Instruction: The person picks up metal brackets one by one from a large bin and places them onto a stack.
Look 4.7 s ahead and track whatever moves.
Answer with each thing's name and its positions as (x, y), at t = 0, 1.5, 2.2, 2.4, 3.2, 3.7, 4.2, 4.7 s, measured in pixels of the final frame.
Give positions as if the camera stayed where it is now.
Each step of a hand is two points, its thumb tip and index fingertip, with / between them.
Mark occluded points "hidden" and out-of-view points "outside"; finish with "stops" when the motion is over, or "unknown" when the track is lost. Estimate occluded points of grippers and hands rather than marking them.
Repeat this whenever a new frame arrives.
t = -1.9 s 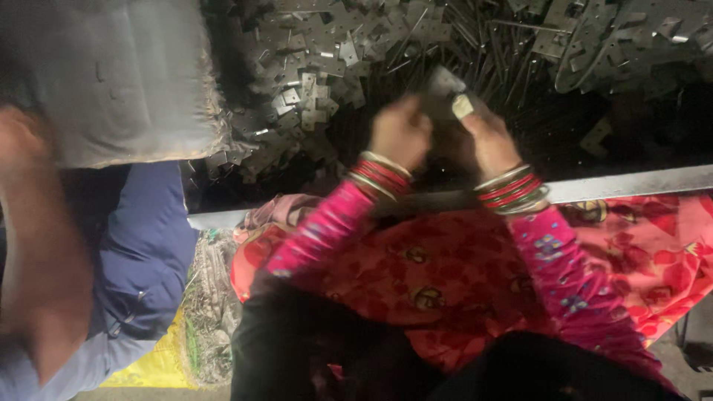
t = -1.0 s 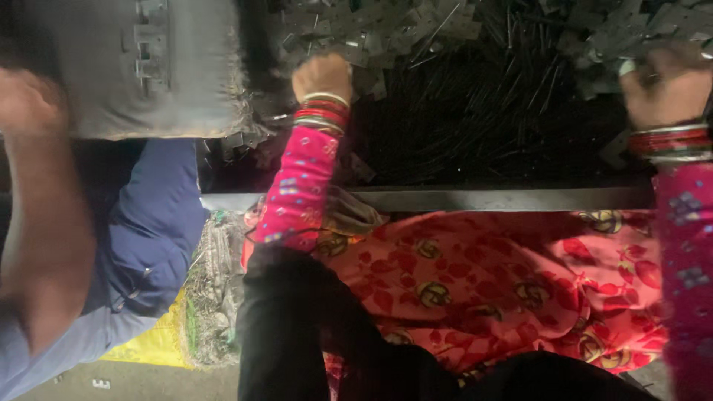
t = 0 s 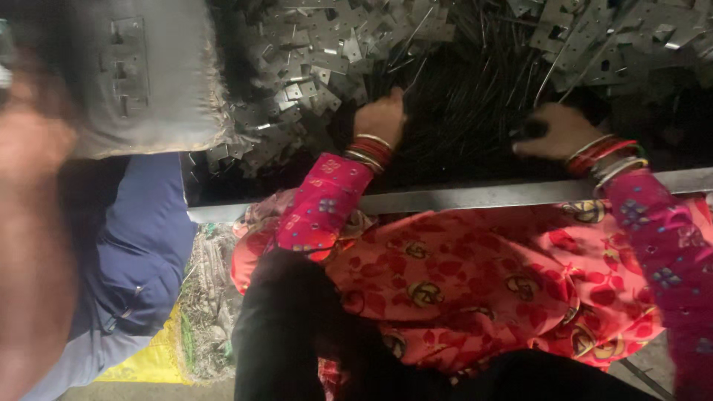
steel hinge bracket: (533, 129) (474, 113) (143, 45) (143, 45) hidden hidden hidden hidden
notched metal bracket: hidden hidden hidden hidden (402, 54) (377, 30) (453, 59) (106, 10)
notched metal bracket: hidden hidden hidden hidden (580, 47) (437, 59) (521, 60) hidden
left hand: (404, 113)/(393, 101) (473, 138)/(458, 94) (150, 81)/(128, 67) (161, 55)/(145, 41) (388, 70)/(375, 52) (332, 41)/(317, 24) (458, 95)/(449, 62) (140, 40)/(113, 5)
right hand: (517, 149)/(526, 131) (486, 92)/(472, 93) (627, 116)/(649, 97) (623, 114)/(642, 94) (602, 0)/outside (437, 71)/(438, 61) (489, 86)/(498, 85) (552, 127)/(585, 120)

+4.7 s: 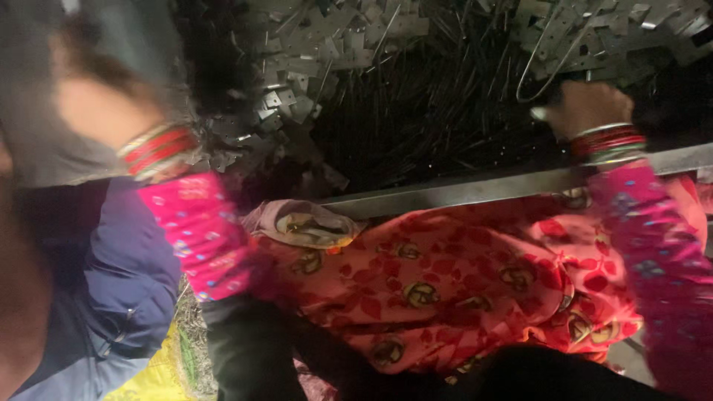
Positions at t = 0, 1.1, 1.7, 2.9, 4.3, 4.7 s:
notched metal bracket: hidden (514, 86) (472, 87) hidden hidden hidden
notched metal bracket: hidden hidden (353, 40) (114, 54) hidden hidden
steel hinge bracket: hidden hidden hidden hidden (335, 41) (440, 80)
notched metal bracket: hidden hidden hidden hidden (441, 58) (471, 85)
left hand: (111, 63)/(80, 30) (333, 75)/(330, 40) (344, 41)/(340, 18) (116, 61)/(84, 59) (341, 30)/(330, 14) (442, 98)/(435, 76)
right hand: (535, 117)/(568, 108) (510, 75)/(501, 74) (465, 105)/(456, 91) (565, 135)/(586, 117) (416, 71)/(417, 61) (482, 69)/(468, 77)

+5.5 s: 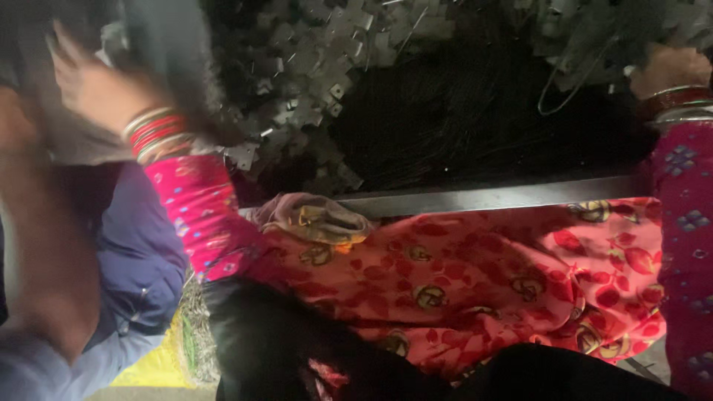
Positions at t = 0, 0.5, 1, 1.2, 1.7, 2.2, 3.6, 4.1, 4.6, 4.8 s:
steel hinge bracket: (111, 47) (97, 87) (97, 87) (97, 87) (97, 87) (97, 87) hidden hidden hidden hidden
notched metal bracket: hidden hidden (400, 68) (414, 74) (401, 85) (383, 56) (411, 59) (255, 77) (103, 94) (103, 94)
notched metal bracket: hidden hidden hidden hidden hidden (556, 94) (515, 78) hidden hidden hidden
left hand: (111, 52)/(73, 42) (319, 77)/(319, 80) (396, 76)/(384, 55) (385, 55)/(401, 50) (401, 82)/(401, 71) (370, 55)/(373, 33) (410, 65)/(403, 42) (296, 64)/(286, 39) (265, 44)/(262, 52) (330, 72)/(329, 78)
right hand: (632, 79)/(651, 75) (621, 88)/(632, 86) (564, 70)/(561, 67) (488, 115)/(489, 99) (491, 137)/(488, 122) (526, 110)/(527, 95) (521, 59)/(494, 68) (460, 129)/(472, 93) (516, 141)/(530, 112) (513, 146)/(523, 118)

